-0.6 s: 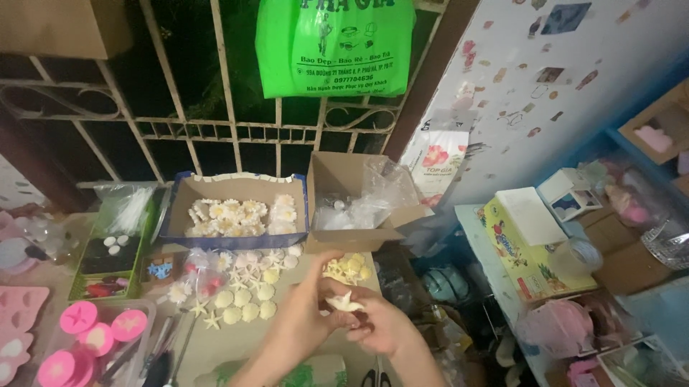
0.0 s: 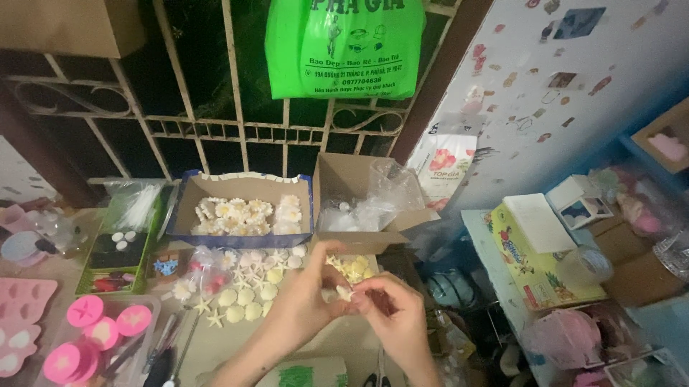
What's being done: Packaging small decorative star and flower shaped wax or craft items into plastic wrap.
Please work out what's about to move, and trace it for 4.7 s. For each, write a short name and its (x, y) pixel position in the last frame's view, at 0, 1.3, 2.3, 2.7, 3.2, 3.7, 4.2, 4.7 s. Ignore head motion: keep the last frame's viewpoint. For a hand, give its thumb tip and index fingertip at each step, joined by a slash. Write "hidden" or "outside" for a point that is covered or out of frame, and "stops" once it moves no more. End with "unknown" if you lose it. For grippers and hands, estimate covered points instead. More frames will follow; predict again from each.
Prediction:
pale yellow wax starfish: (346, 293) (357, 301) (329, 308) (325, 328) (358, 274) hidden hidden hidden
plastic wrap roll with green print: (296, 375) (296, 375) (296, 375) (296, 375) (296, 375) (296, 375) (264, 382) (251, 362)
left hand: (356, 309)/(345, 251) (362, 316)/(356, 265) (344, 321)/(336, 270) (329, 331)/(311, 308) unknown
right hand: (357, 298)/(357, 290) (366, 294)/(363, 290) (339, 310)/(337, 305) (334, 328)/(330, 329) (356, 273)/(358, 271) (377, 314)/(375, 326) (356, 354)/(354, 358) (353, 368)/(356, 352)

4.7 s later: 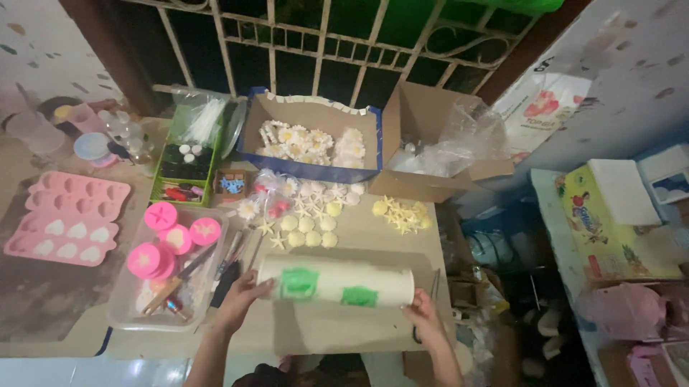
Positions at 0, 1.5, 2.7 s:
left hand: (268, 281)/(264, 277) (268, 298)/(266, 293) (267, 278)/(261, 287)
right hand: (404, 304)/(407, 291) (361, 297)/(364, 300) (363, 281)/(365, 281)

